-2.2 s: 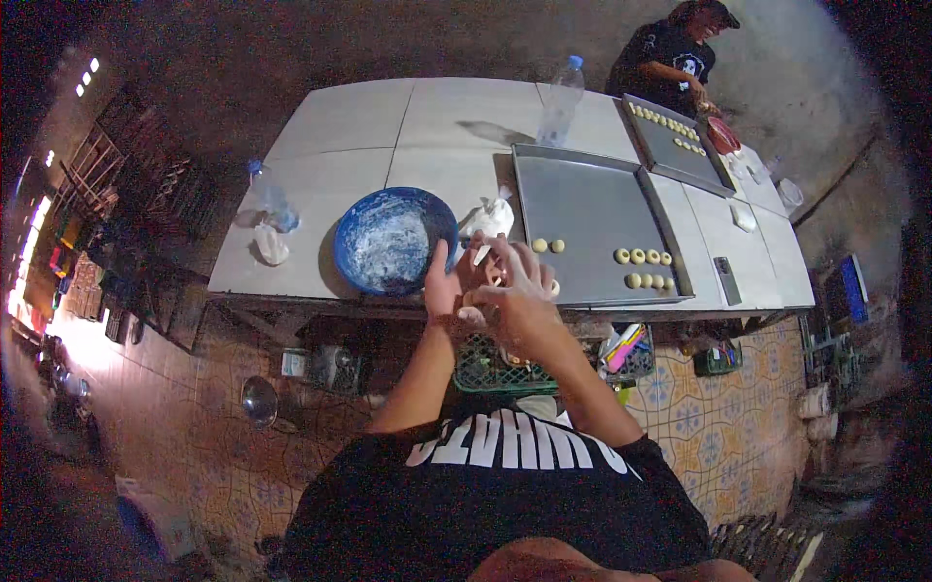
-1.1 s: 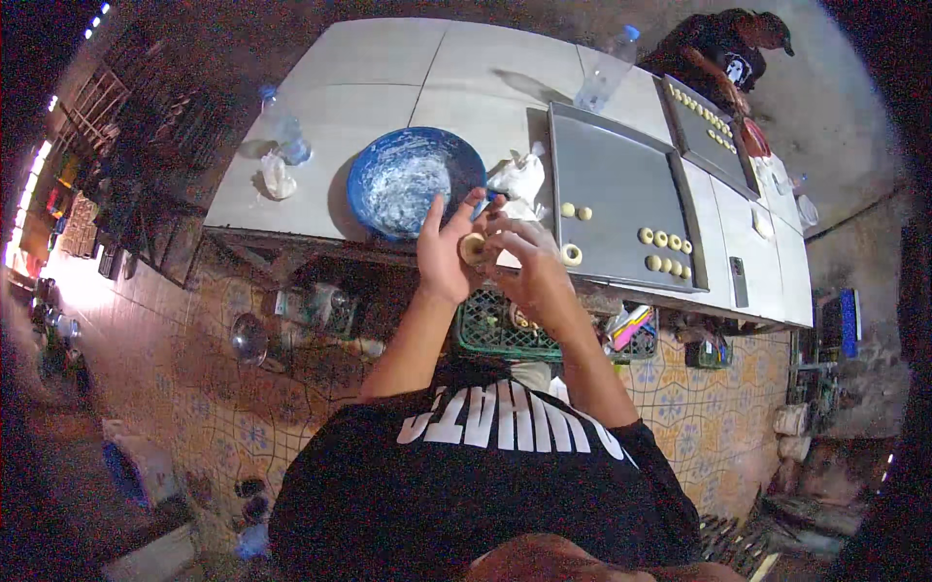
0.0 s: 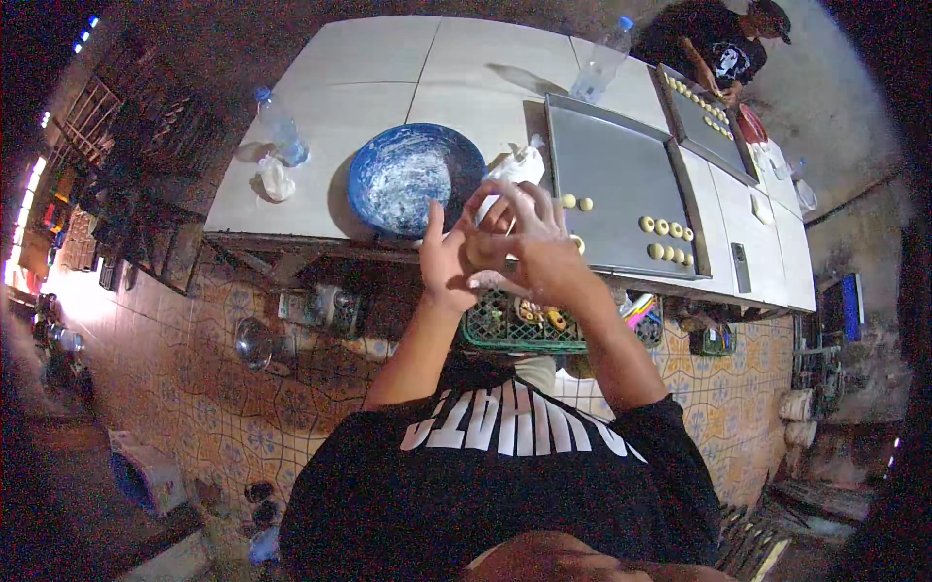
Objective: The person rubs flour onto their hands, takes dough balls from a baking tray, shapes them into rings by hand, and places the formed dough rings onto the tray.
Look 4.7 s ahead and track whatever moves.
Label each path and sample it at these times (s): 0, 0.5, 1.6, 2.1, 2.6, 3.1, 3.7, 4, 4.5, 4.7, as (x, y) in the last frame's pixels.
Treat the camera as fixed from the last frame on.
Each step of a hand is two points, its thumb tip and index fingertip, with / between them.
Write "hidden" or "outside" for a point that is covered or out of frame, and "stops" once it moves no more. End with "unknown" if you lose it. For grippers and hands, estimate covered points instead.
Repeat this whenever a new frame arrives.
pale dough ring: (478, 252) (470, 265) (448, 261) (472, 280) (531, 261) (582, 265) (616, 243) (604, 230) (590, 223) (593, 219)
left hand: (432, 202)/(487, 186) (436, 206)/(499, 192) (403, 209)/(457, 183) (421, 225)/(474, 194) (493, 220)/(539, 200) (569, 235)/(585, 229) (612, 249)/(606, 239) (604, 237)/(596, 222) (591, 229)/(582, 218) (593, 231)/(584, 219)
right hand: (471, 292)/(480, 254) (485, 310)/(486, 275) (454, 301)/(458, 264) (486, 311)/(480, 273) (548, 275)/(547, 255) (590, 276)/(584, 263) (632, 245)/(615, 245) (605, 242)/(597, 231) (603, 228)/(606, 201) (600, 228)/(599, 209)

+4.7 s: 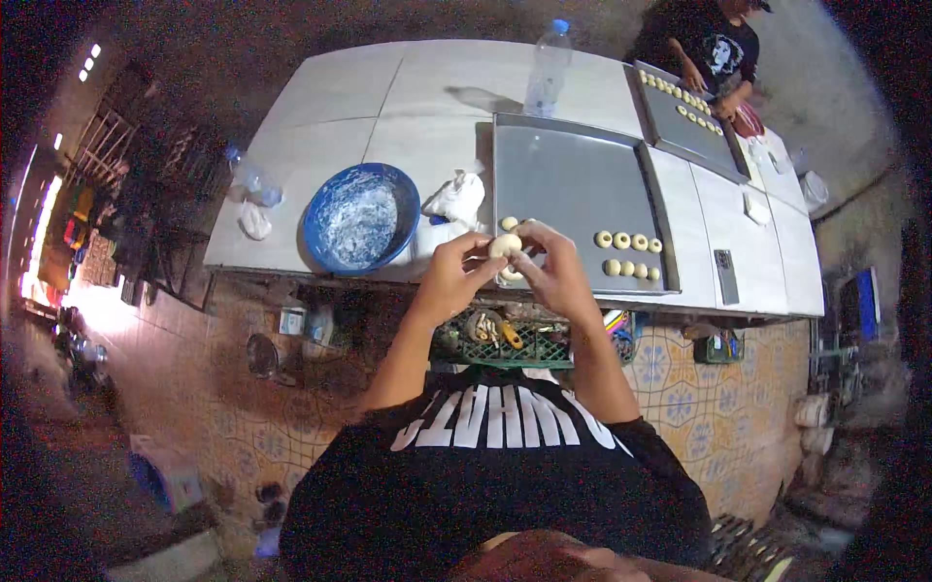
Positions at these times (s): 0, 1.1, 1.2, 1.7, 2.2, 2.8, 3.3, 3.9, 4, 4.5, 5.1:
pale dough ring: (505, 247) (492, 246) (488, 247) (488, 249) (497, 244) (488, 242) (495, 226) (514, 232) (507, 230) (504, 245) (511, 237)
left hand: (504, 260)/(499, 247) (490, 263)/(491, 242) (487, 259)/(488, 239) (490, 256)/(492, 238) (492, 258)/(493, 237) (487, 248)/(492, 237) (485, 249)/(501, 228) (506, 256)/(504, 240) (503, 254)/(500, 240) (492, 236)/(500, 212) (492, 226)/(503, 201)
right hand: (511, 256)/(513, 237) (499, 257)/(498, 230) (496, 259)/(495, 231) (497, 262)/(499, 242) (501, 259)/(499, 238) (494, 261)/(491, 235) (497, 259)/(503, 233) (519, 242)/(511, 238) (522, 241)/(510, 239) (523, 246)/(509, 240) (542, 243)/(512, 244)

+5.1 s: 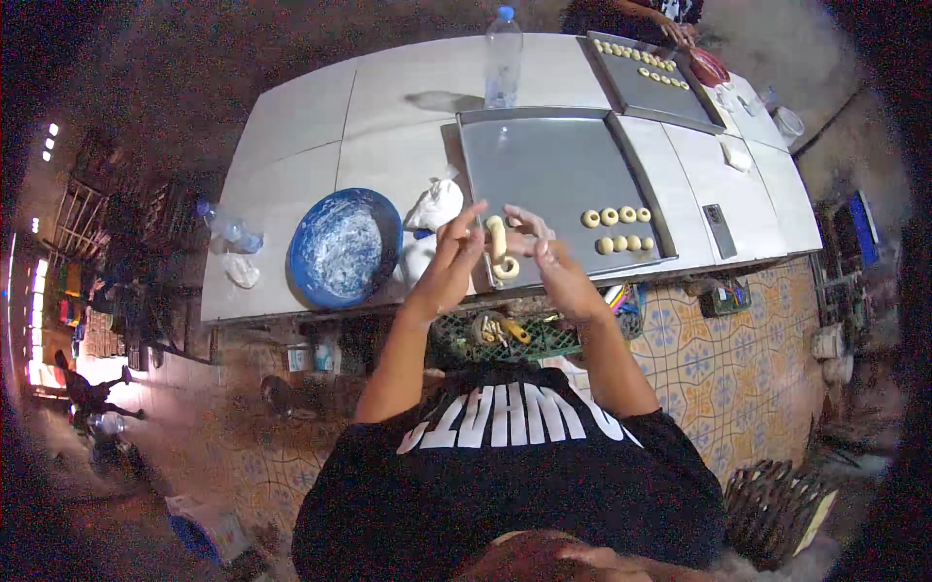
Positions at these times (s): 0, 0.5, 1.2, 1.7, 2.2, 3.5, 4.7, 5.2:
pale dough ring: (497, 240) (499, 240) (493, 251) (501, 253) (502, 254) (488, 257) (484, 241) (471, 264)
left hand: (476, 233)/(482, 205) (468, 239)/(480, 213) (458, 244)/(471, 218) (456, 246)/(479, 221) (463, 245)/(481, 225) (432, 246)/(474, 219) (420, 239)/(478, 215) (399, 247)/(475, 247)
right hand: (529, 241)/(500, 246) (525, 244)/(497, 246) (523, 256)/(494, 256) (530, 246)/(498, 250) (533, 244)/(503, 249) (517, 263)/(492, 265) (510, 241)/(503, 259) (502, 265)/(479, 272)

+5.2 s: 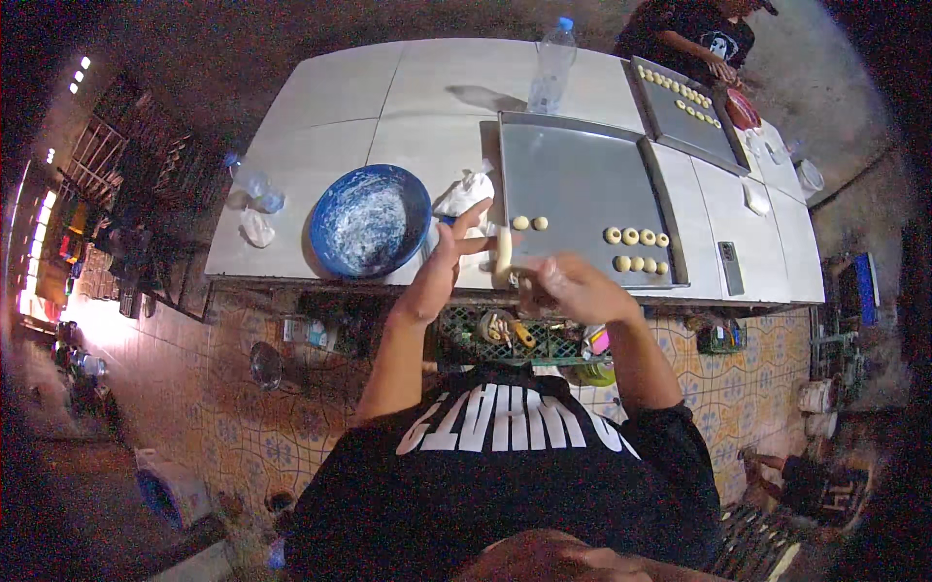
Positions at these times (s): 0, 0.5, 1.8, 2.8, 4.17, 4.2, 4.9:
pale dough ring: (504, 255) (502, 247) (508, 244) (507, 250) (525, 250) (527, 247) (517, 244)
left hand: (436, 225)/(507, 240) (449, 245)/(493, 230) (453, 241)/(493, 209) (457, 237)/(495, 203) (478, 232)/(513, 214) (480, 233)/(515, 215) (467, 229)/(510, 214)
right hand: (537, 259)/(508, 264) (530, 242)/(502, 257) (545, 240)/(516, 251) (549, 241)/(510, 252) (558, 237)/(533, 245) (561, 233)/(535, 247) (568, 232)/(518, 249)

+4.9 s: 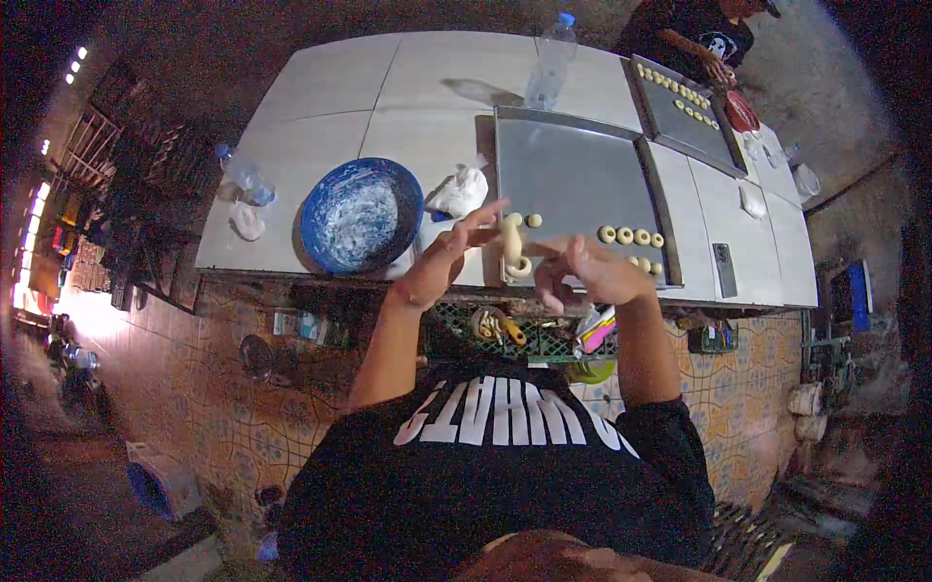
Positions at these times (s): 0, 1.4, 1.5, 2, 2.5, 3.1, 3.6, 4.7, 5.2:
pale dough ring: (511, 243) (541, 262) (538, 279) (539, 280) (533, 270) (507, 274) (524, 272) (550, 280) (551, 274)
left hand: (460, 227)/(504, 212) (504, 249)/(542, 236) (506, 254)/(543, 242) (502, 262)/(531, 238) (495, 267)/(519, 242) (465, 259)/(496, 234) (491, 269)/(509, 243) (522, 260)/(550, 250) (521, 250)/(555, 246)
right hand: (564, 232)/(512, 248) (553, 301)/(536, 286) (553, 322)/(531, 299) (554, 304)/(530, 297) (572, 257)/(534, 272) (542, 267)/(515, 288) (561, 262)/(527, 276) (577, 273)/(551, 296) (589, 267)/(553, 286)

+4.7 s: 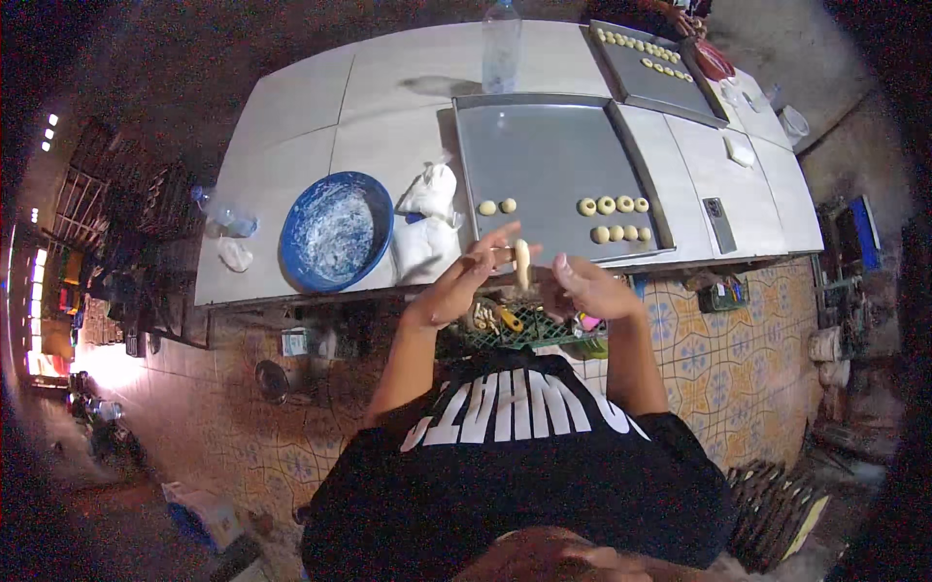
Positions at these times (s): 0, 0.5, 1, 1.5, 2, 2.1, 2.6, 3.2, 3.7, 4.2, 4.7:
pale dough ring: (523, 265) (523, 259) (511, 252) (525, 231) (528, 234) (532, 234) (533, 240) (531, 244) stops
left hand: (486, 250)/(520, 234) (482, 240)/(524, 229) (471, 236)/(518, 225) (492, 237)/(503, 232) (516, 239)/(523, 224) (520, 236)/(524, 227) (525, 238)/(522, 236) (491, 242)/(484, 228) (480, 259)/(476, 247) (484, 260)/(479, 244) (514, 247)/(517, 232)
right hand: (549, 254)/(531, 281) (561, 245)/(531, 270) (546, 241)/(524, 270) (534, 234)/(523, 240) (540, 239)/(539, 243) (542, 239)/(541, 242) (537, 242)/(539, 232) (539, 263)/(534, 236) (519, 259)/(516, 237) (524, 261)/(520, 245) (537, 255)/(537, 237)

